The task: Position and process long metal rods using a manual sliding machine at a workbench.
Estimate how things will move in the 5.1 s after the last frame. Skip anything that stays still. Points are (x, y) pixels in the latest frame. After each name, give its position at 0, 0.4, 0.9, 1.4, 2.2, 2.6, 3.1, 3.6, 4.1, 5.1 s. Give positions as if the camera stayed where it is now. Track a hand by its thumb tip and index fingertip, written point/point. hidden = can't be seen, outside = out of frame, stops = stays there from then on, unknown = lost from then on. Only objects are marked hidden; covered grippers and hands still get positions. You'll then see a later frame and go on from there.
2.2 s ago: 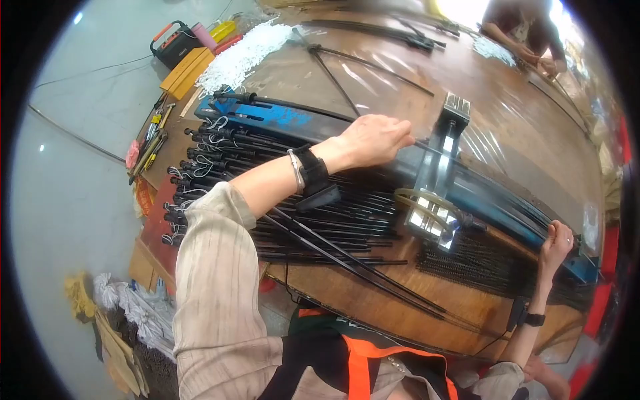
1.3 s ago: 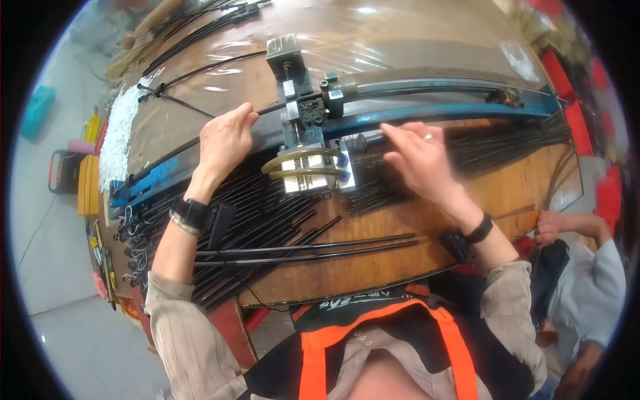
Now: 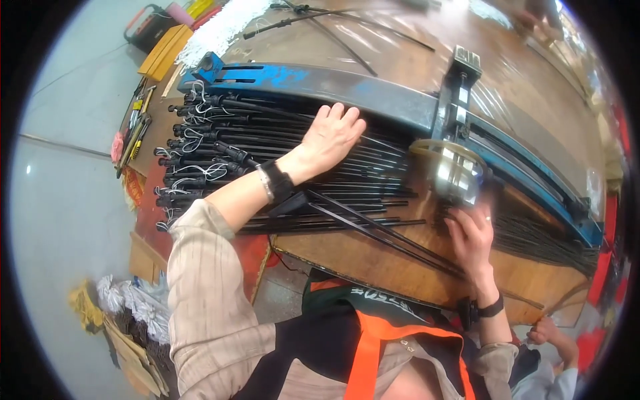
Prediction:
black metal rod with handle: (305, 120) (329, 165) (313, 178) (394, 90) (395, 93) (348, 97) (258, 43) (249, 66) (254, 67) (335, 73)
long thin coil spring: hidden (491, 230) (479, 254) (533, 208) (539, 217) (537, 200) (499, 76) (479, 46) (420, 69) (504, 149)
left hand: (357, 129)/(357, 124) (379, 190)/(402, 179) (389, 218)/(410, 204) (484, 152)/(509, 157) (485, 138)/(513, 147) (447, 112)/(473, 115) (297, 33)/(292, 22) (279, 56)/(273, 47) (283, 59)/(280, 47) (429, 95)/(411, 95)
right hand: (451, 218)/(454, 211) (449, 217)/(451, 211) (449, 236)/(455, 227) (531, 217)/(550, 209) (527, 217)/(543, 207) (538, 204)/(549, 195) (460, 87)/(460, 86) (442, 79)/(442, 77) (438, 89)/(436, 89) (561, 184)/(563, 183)

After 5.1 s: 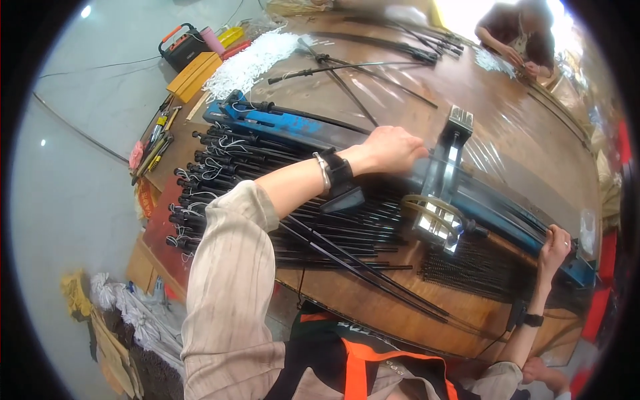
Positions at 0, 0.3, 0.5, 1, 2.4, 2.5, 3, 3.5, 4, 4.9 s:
sliding metal carriage: (565, 248) (535, 230) (567, 249) stops
black metal rod with handle: (345, 126) (350, 130) (351, 131) (357, 134) (314, 94) stops
black metal rod with handle: hidden hidden hidden hidden (311, 171) (316, 180) (328, 218) (473, 195) (489, 184) (347, 99)
long thin coil spring: (495, 200) (494, 194) (481, 182) hidden hidden hidden hidden hidden hidden hidden
long thin coil spring: hidden hidden hidden hidden hidden hidden (469, 291) (527, 266) (543, 264) (498, 153)
left hand: (423, 153)/(408, 152) (412, 151)/(401, 149) (410, 148)/(401, 148) (416, 149)/(407, 147) (357, 202)/(356, 198) (369, 220)/(368, 214) (385, 255)/(387, 245) (468, 199)/(481, 198) (491, 201)/(506, 200) (386, 103)/(394, 95)
right hand: (550, 229)/(551, 227) (519, 237)/(524, 220) (497, 247)/(500, 234) (472, 234)/(476, 223) (434, 266)/(437, 261) (434, 263)/(436, 261) (438, 281)/(439, 265) (515, 264)/(538, 252) (545, 257)/(559, 253) (522, 232)/(525, 222)

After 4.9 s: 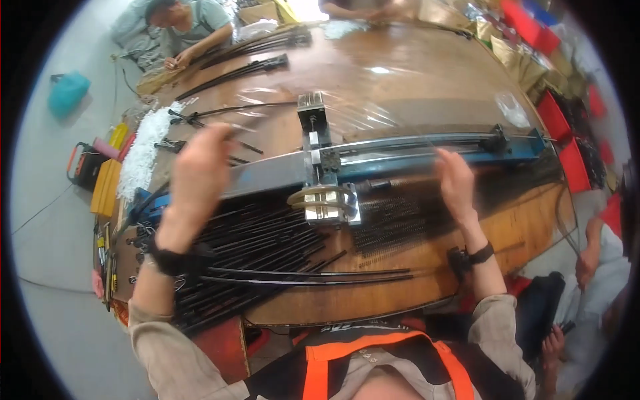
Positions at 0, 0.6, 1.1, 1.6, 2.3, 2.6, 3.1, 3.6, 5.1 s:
black metal rod with handle: (195, 160) (168, 190) (183, 190) (174, 194) (175, 195) (175, 194) (236, 172) (235, 169) (221, 147)
long thin coil spring: (365, 108) (297, 60) (311, 66) (305, 61) (304, 63) (272, 121) (402, 142) (406, 139) hidden
left hand: (226, 142)/(228, 131) (167, 194)/(164, 181) (182, 190)/(179, 180) (177, 196)/(173, 184) (179, 195)/(176, 184) (178, 197)/(174, 186) (254, 170)/(256, 161) (292, 160)/(284, 164) (243, 143)/(242, 130)
right hand: (433, 159)/(430, 148) (298, 144)/(300, 141) (294, 143)/(296, 138) (295, 136)/(296, 132) (295, 140)/(295, 133) (283, 158)/(286, 155) (464, 135)/(462, 133) (467, 137)/(468, 135) (396, 247)/(400, 240)

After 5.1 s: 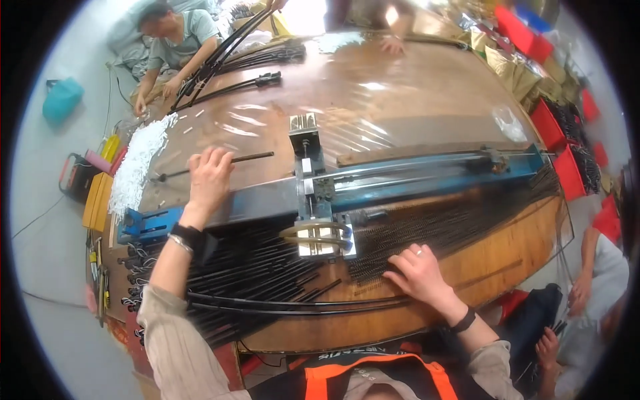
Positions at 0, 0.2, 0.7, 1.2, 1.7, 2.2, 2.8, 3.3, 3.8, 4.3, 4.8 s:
sliding metal carriage: (495, 160) (495, 160) (495, 160) (495, 160) (495, 160) (495, 160) (495, 160) (495, 160) (491, 160) (490, 159) (478, 165)
black metal rod with handle: (290, 304) (290, 304) (291, 301) (292, 298) (299, 302) (250, 248) (159, 223) (168, 221) (202, 204) (195, 202) (203, 201)
long thin coil spring: (470, 277) (470, 277) (481, 282) (491, 286) (497, 285) (458, 226) (300, 70) (326, 162) (393, 161) (400, 161) (394, 165)
left hand: (236, 163)/(234, 150) (316, 168)/(231, 69) (401, 369)/(43, 129) (335, 314)/(332, 307) (332, 305)/(339, 294) (270, 247)/(280, 233) (162, 229)/(161, 208) (176, 221)/(175, 205) (276, 183)/(267, 183) (283, 173)/(273, 176) (285, 182)/(275, 186)
right hand: (391, 270)/(396, 263) (390, 262)/(395, 257) (402, 270)/(404, 268) (397, 303)/(405, 298) (412, 283)/(416, 273) (459, 242)/(462, 233) (295, 165)/(295, 159) (359, 165)/(362, 167) (468, 156)/(471, 155) (466, 153)/(469, 152) (463, 163)/(462, 155)

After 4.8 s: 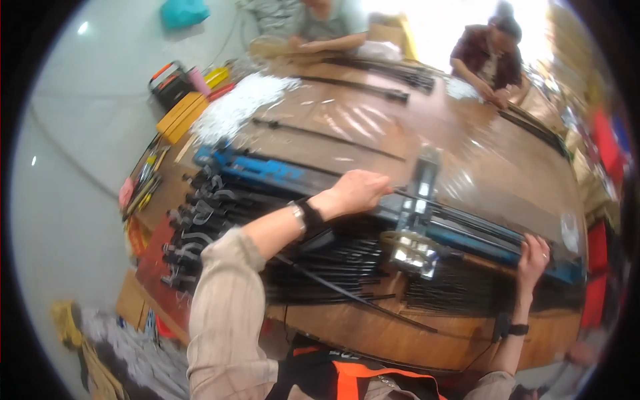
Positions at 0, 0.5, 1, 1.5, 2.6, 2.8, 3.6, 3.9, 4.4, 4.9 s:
sliding metal carriage: (535, 250) (548, 255) (548, 255) (548, 255) (548, 255) (548, 255) (548, 255) (548, 255) (547, 250) (533, 250)
black metal rod with handle: (320, 171) (330, 172) (337, 172) (335, 136) stops
black metal rod with handle: (320, 280) (320, 280) (320, 280) (328, 277) (251, 152) (255, 153) (255, 158) (256, 166) (321, 171) (323, 169)
long thin coil spring: (488, 336) (488, 336) (488, 336) (476, 318) (445, 135) (364, 161) (373, 153) (428, 195) (476, 220) (474, 223)
left hand: (388, 191)/(377, 190) (381, 184)/(375, 185) (390, 186)/(383, 185) (367, 291)/(371, 284) (257, 161)/(263, 140) (261, 160)/(268, 140) (260, 166)/(264, 148) (266, 171)/(273, 156) (376, 188)/(371, 184) (384, 189)/(376, 188)
right hand: (524, 243)/(527, 236) (462, 265)/(468, 254) (451, 259)/(456, 250) (415, 318)/(425, 314) (403, 173)/(403, 168) (386, 186)/(387, 180) (389, 182)/(387, 175) (470, 215)/(471, 214) (525, 238)/(527, 237) (517, 242)/(518, 234)

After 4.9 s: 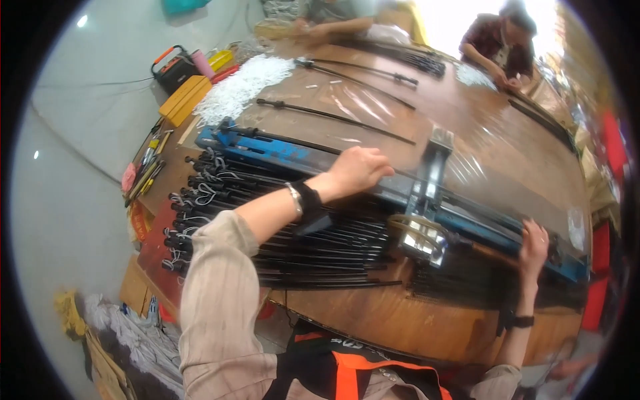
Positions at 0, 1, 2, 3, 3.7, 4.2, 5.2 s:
sliding metal carriage: (540, 240) (555, 246) stops
black metal rod with handle: (325, 149) (352, 149) hidden hidden hidden hidden hidden
black metal rod with handle: (295, 286) (295, 286) (286, 290) (405, 197) (401, 169) (323, 143) (263, 147)
long thin coil spring: hidden hidden hidden (511, 258) (523, 274) (511, 242) (434, 163)
left hand: (389, 170)/(381, 168) (384, 158)/(378, 153) (346, 291)/(350, 285) (430, 217)/(450, 213) (430, 201)/(454, 196) (355, 156)/(370, 143) (270, 153)/(272, 142)
right hand: (524, 231)/(525, 223) (451, 253)/(455, 243) (421, 292)/(417, 277) (501, 259)/(514, 245) (494, 256)/(512, 240) (501, 240)/(507, 231) (458, 180)/(453, 178)

